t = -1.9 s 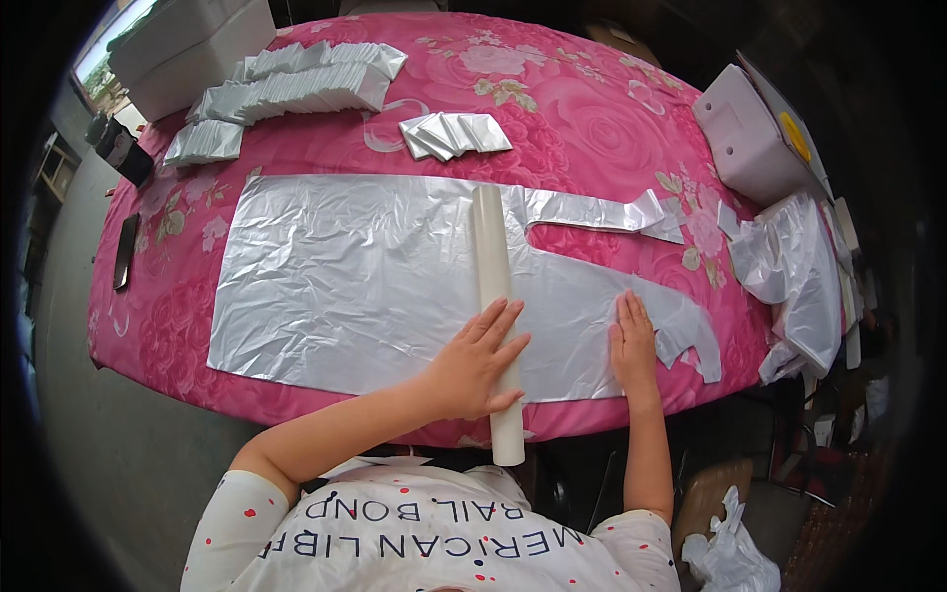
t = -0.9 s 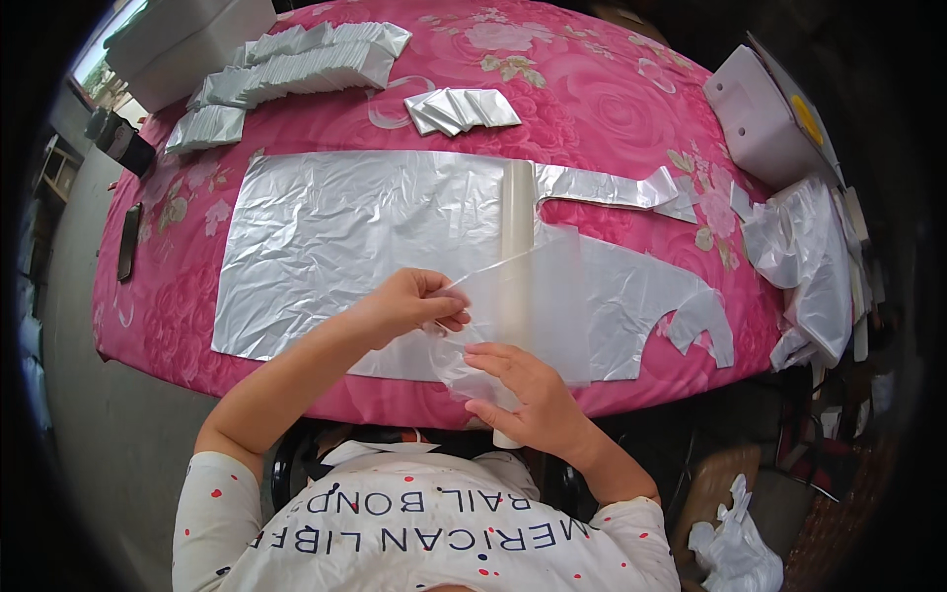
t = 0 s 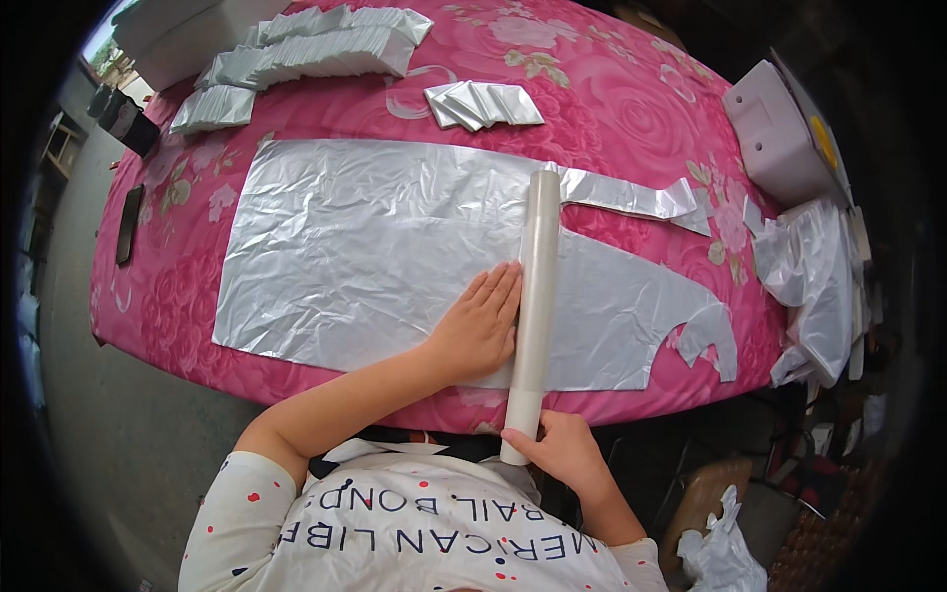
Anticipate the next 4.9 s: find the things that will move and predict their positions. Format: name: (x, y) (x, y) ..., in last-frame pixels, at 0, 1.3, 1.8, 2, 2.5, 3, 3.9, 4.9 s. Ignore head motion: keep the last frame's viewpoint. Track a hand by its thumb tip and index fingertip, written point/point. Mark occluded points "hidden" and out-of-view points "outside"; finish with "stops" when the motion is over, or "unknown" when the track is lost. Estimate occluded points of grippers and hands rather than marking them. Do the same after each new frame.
white plastic tube: (536, 311) (531, 309) (531, 309) (531, 309) (520, 306) (321, 274) (259, 265) (367, 347)
thin translucent plastic apron: (400, 263) (403, 264) (396, 253) (378, 253) (392, 255) (349, 263) (309, 231) (387, 323)
left hand: (510, 328)/(519, 279) (506, 329)/(513, 280) (515, 323)/(522, 277) (508, 297)/(507, 243) (475, 171)/(494, 187) (216, 267)/(247, 257) (238, 401)/(296, 371) (334, 442)/(345, 432)
right hand: (505, 434)/(524, 430) (658, 126)/(643, 102) (282, 280)/(278, 245) (413, 312)/(400, 269) (532, 323)/(527, 280) (309, 357)/(288, 313) (231, 218)/(249, 205) (438, 205)/(438, 211)

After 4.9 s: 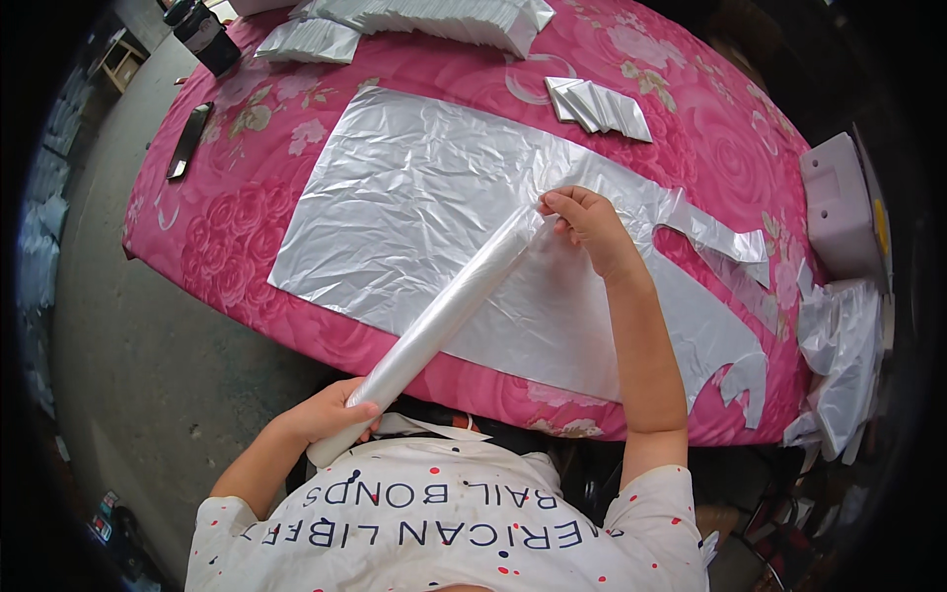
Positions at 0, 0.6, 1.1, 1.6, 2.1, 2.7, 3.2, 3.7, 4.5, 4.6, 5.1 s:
white plastic tube: (441, 320) (431, 355) (496, 380) (522, 291) (522, 306) (583, 289) (569, 210) (584, 194) stops
thin translucent plastic apron: (459, 299) (533, 275) (547, 268) (546, 258) (537, 260) (536, 291) (533, 290) (526, 330) (547, 266) stops
left hand: (381, 410)/(390, 400) (355, 438)/(368, 417) (376, 389)/(400, 351) (479, 399)/(514, 333) (503, 430)/(522, 358) (490, 418)/(534, 364) (484, 413)/(531, 380) (478, 410)/(511, 392) (518, 305)/(521, 249) (525, 326)/(535, 264) (525, 345)/(536, 281)
right hand: (548, 196)/(542, 201) (626, 199)/(625, 211) (637, 193)/(634, 202) (599, 186)/(599, 191) (538, 328)/(534, 282) (610, 323)/(613, 284) (585, 232)/(578, 196) (549, 368)/(520, 336) (558, 301)/(554, 313) (556, 298)/(555, 312) (556, 308)/(568, 269)

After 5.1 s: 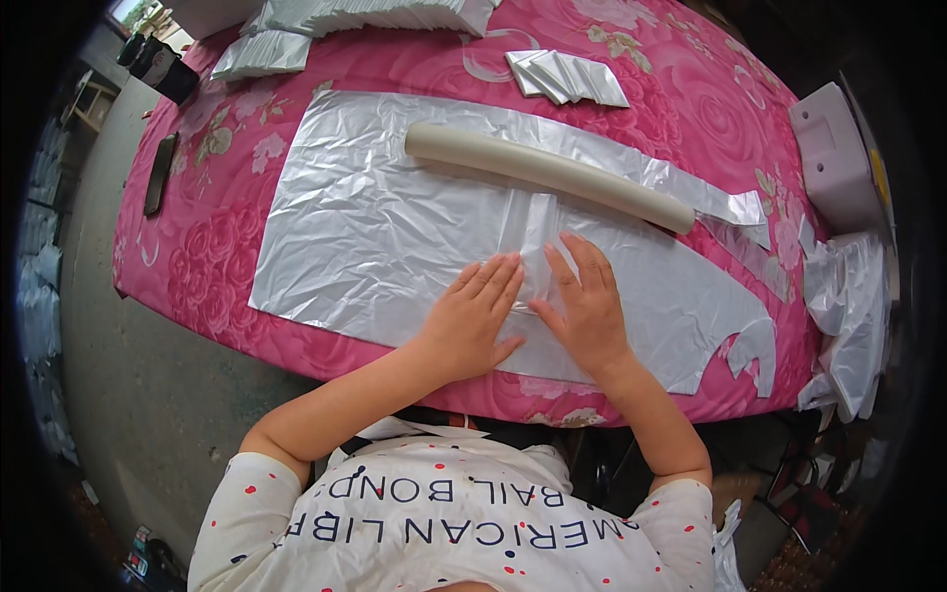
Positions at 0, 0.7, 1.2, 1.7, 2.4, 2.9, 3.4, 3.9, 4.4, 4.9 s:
white plastic tube: (555, 172) (555, 172) (555, 172) (555, 172) (555, 172) (555, 172) (555, 172) (555, 172) (555, 172) (569, 204)
thin translucent plastic apron: (530, 252) (522, 317) (520, 267) (522, 258) (533, 260) (516, 252) (352, 389) (426, 324) (614, 100) (624, 95)
left hand: (515, 337)/(518, 269) (490, 348)/(518, 313) (497, 287)/(477, 225) (512, 292)/(532, 245) (542, 328)/(522, 235) (439, 377)/(452, 363) (374, 412)/(376, 409) (386, 391)/(382, 368) (395, 395)/(393, 359) (419, 397)/(423, 364)
right hand: (542, 296)/(550, 253) (547, 325)/(533, 310) (542, 268)/(549, 288) (541, 260)/(550, 285) (542, 283)/(557, 286) (477, 271)/(490, 219) (349, 409)/(333, 370) (455, 312)/(452, 303) (629, 100)/(638, 100) (616, 284)/(635, 250)

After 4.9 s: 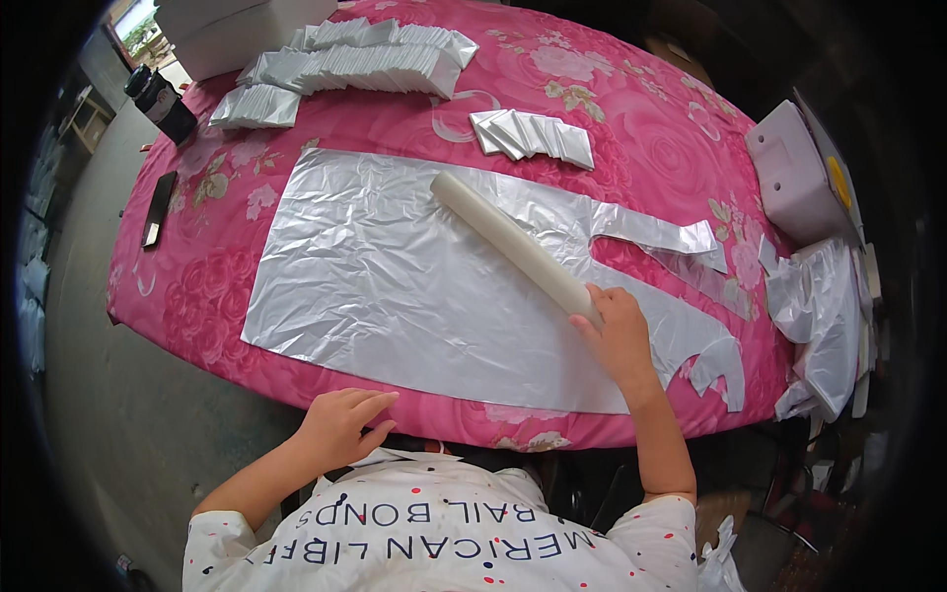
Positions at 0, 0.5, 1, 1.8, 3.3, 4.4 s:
white plastic tube: (521, 249) (554, 340) (570, 329) (566, 331) (563, 336) (559, 337)
thin translucent plastic apron: (451, 281) (451, 281) (451, 281) (484, 285) (441, 282) (465, 280)
left hand: (394, 425)/(397, 395) (543, 388)/(554, 317) (557, 377)/(574, 310) (563, 380)/(581, 314) (535, 354)/(549, 309) (533, 362)/(542, 313)
right hand: (573, 319)/(590, 287) (596, 359)/(610, 323) (721, 359)/(735, 344) (728, 364)/(731, 364) (534, 448)/(545, 445) (733, 212)/(728, 196)

